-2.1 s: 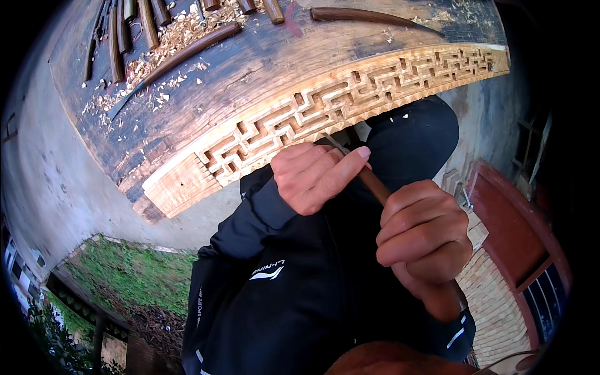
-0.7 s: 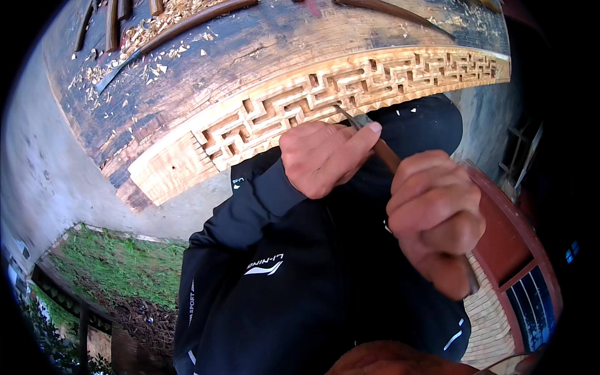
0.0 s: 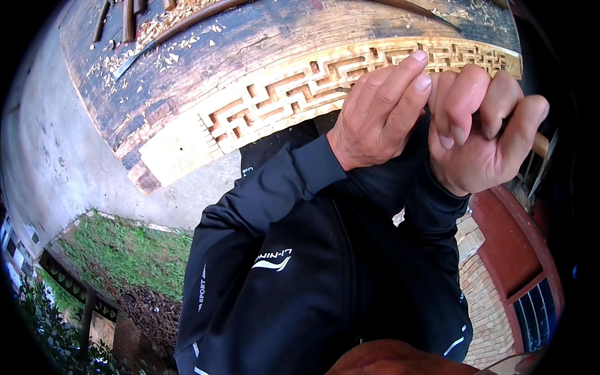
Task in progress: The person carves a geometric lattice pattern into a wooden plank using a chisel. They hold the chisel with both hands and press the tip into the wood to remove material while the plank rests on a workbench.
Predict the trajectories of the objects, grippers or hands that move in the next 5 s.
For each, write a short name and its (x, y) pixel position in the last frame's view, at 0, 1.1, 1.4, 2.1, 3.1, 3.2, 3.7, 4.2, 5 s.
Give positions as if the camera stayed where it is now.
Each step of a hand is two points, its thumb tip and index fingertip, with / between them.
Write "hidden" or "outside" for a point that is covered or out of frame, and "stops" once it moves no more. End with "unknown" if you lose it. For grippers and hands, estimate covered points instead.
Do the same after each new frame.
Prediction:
narrow chisel with long wooden handle: (429, 105) (426, 93) (419, 85) (405, 84) (399, 85) (401, 90) (423, 98) (422, 100) (428, 105)
left hand: (419, 100)/(429, 74) (417, 100)/(436, 70) (413, 98)/(432, 67) (404, 90)/(428, 63) (399, 92)/(421, 58) (405, 97)/(430, 64) (426, 104)/(453, 78) (423, 99)/(447, 69) (422, 101)/(454, 78)
right hand: (540, 111)/(490, 133) (516, 77)/(491, 111) (502, 64)/(486, 98) (481, 60)/(465, 88) (471, 55)/(459, 85) (478, 60)/(469, 91) (508, 81)/(492, 114) (506, 82)/(485, 111) (509, 92)/(487, 121)

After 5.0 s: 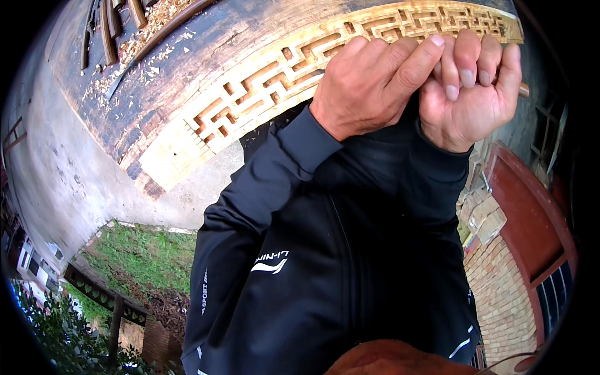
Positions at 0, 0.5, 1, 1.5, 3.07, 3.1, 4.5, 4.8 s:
narrow chisel with long wooden handle: (419, 75) (405, 63) (403, 90) (418, 141) (329, 163) (329, 164) (349, 143) (344, 127)
left hand: (412, 72)/(440, 39) (406, 66)/(423, 26) (421, 90)/(449, 59) (402, 134)/(413, 109) (315, 111)/(317, 99) (313, 112)/(317, 100) (314, 103)/(313, 92) (315, 100)/(311, 84)
right hand: (508, 49)/(489, 85) (482, 28)/(469, 60) (499, 52)/(488, 91) (527, 201)/(475, 199) (336, 272)/(342, 226) (335, 271)/(341, 225) (409, 297)/(391, 220) (434, 314)/(395, 213)

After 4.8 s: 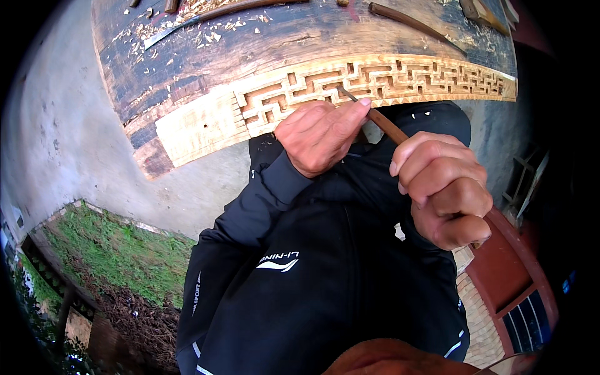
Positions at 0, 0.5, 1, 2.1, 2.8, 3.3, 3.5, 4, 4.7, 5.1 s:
narrow chisel with long wooden handle: (398, 137) (395, 128) (392, 110) (397, 128) (394, 101) (398, 138) (401, 148) (413, 148) (423, 114) (418, 106)
left hand: (355, 115)/(368, 100) (356, 113)/(366, 92) (358, 107)/(365, 86) (365, 110)/(370, 88) (362, 100)/(366, 71) (363, 113)/(365, 98) (371, 121)/(373, 112) (358, 115)/(372, 102) (366, 106)/(380, 84) (368, 104)/(379, 82)
right hand: (482, 260)/(433, 205) (484, 266)/(436, 202) (520, 159)/(448, 174) (514, 239)/(443, 200) (531, 136)/(457, 158) (477, 265)/(438, 205) (465, 261)/(437, 216) (447, 212)/(437, 151) (471, 106)/(437, 108) (462, 96)/(432, 101)

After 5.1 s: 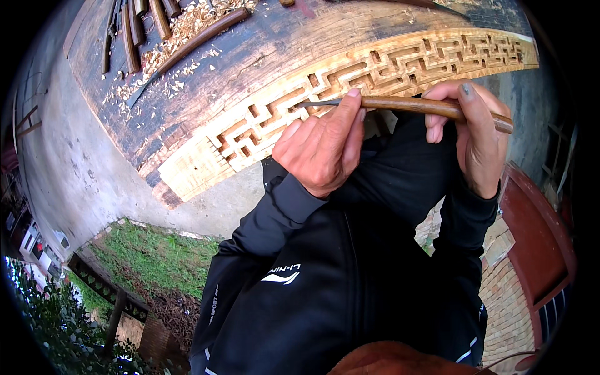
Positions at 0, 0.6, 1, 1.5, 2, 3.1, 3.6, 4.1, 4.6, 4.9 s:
narrow chisel with long wooden handle: (408, 104) (406, 131) (404, 185) (383, 173) (349, 165) (381, 142) (353, 136) (391, 152) (347, 165) (317, 150)
left hand: (352, 110)/(352, 86) (352, 114)/(353, 92) (352, 151)/(365, 129) (347, 142)/(345, 121) (330, 130)/(318, 115) (351, 124)/(340, 108) (338, 122)/(326, 103) (355, 140)/(355, 115) (312, 135)/(306, 113) (308, 133)/(295, 110)
right hand: (463, 81)/(427, 93) (473, 180)/(441, 129) (509, 340)/(466, 279) (488, 360)/(432, 273) outside/(398, 259) unknown

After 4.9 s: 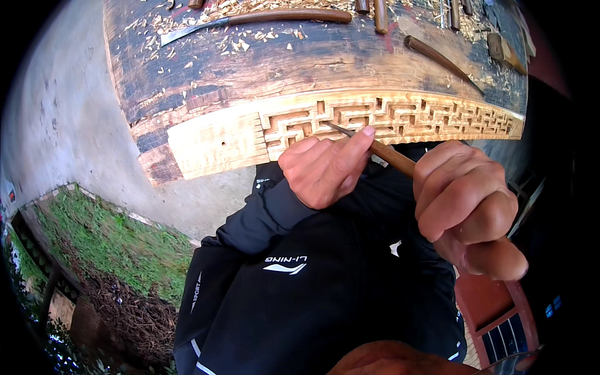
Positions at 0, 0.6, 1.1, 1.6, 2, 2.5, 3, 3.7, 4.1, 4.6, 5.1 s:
narrow chisel with long wooden handle: (404, 164) (384, 181) (350, 207) (440, 183) (441, 152) (446, 117) (430, 109) (444, 135) (438, 115) (426, 110) (434, 126)
left hand: (348, 144)/(369, 123) (360, 150)/(368, 137) (349, 163)/(351, 154) (403, 169)/(434, 151) (404, 154)/(423, 119) (422, 142)/(435, 99) (415, 137)/(423, 96) (415, 152)/(431, 115) (420, 144)/(431, 100) (417, 140)/(426, 97) (419, 146)/(437, 114)
right hand: (519, 296)/(463, 235) (394, 359)/(406, 268) (301, 350)/(337, 289) (523, 294)/(477, 263) (550, 226)/(492, 214) (548, 127)/(515, 152) (511, 99)/(494, 128) (549, 162)/(504, 179) (525, 108)/(500, 139) (500, 91)/(485, 121) (519, 124)/(495, 152)

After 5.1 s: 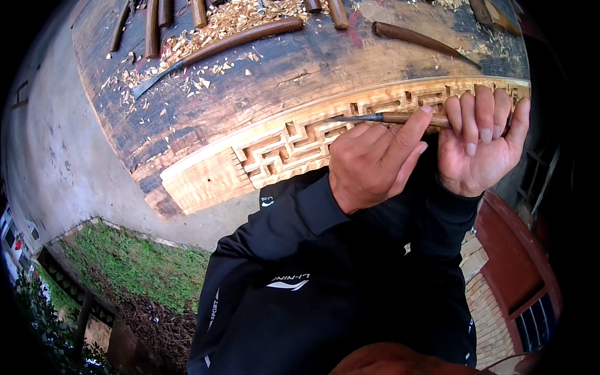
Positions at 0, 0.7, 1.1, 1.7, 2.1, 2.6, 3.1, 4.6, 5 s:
narrow chisel with long wooden handle: (427, 120) (407, 106) (401, 107) (410, 113) (420, 116) (402, 165) (400, 138) (391, 137) (388, 140)
left hand: (415, 144)/(426, 106) (405, 136)/(412, 96) (403, 130)/(410, 97) (415, 145)/(424, 103) (418, 147)/(428, 104) (382, 172)/(393, 145) (391, 162)/(392, 123) (390, 159)/(393, 126) (387, 160)/(391, 130)
right hand: (525, 100)/(502, 140) (502, 77)/(483, 112) (494, 79)/(481, 118) (513, 84)/(494, 125) (539, 84)/(516, 137) (521, 175)/(474, 209) (503, 107)/(476, 151) (483, 97)/(465, 144) (486, 105)/(464, 149)

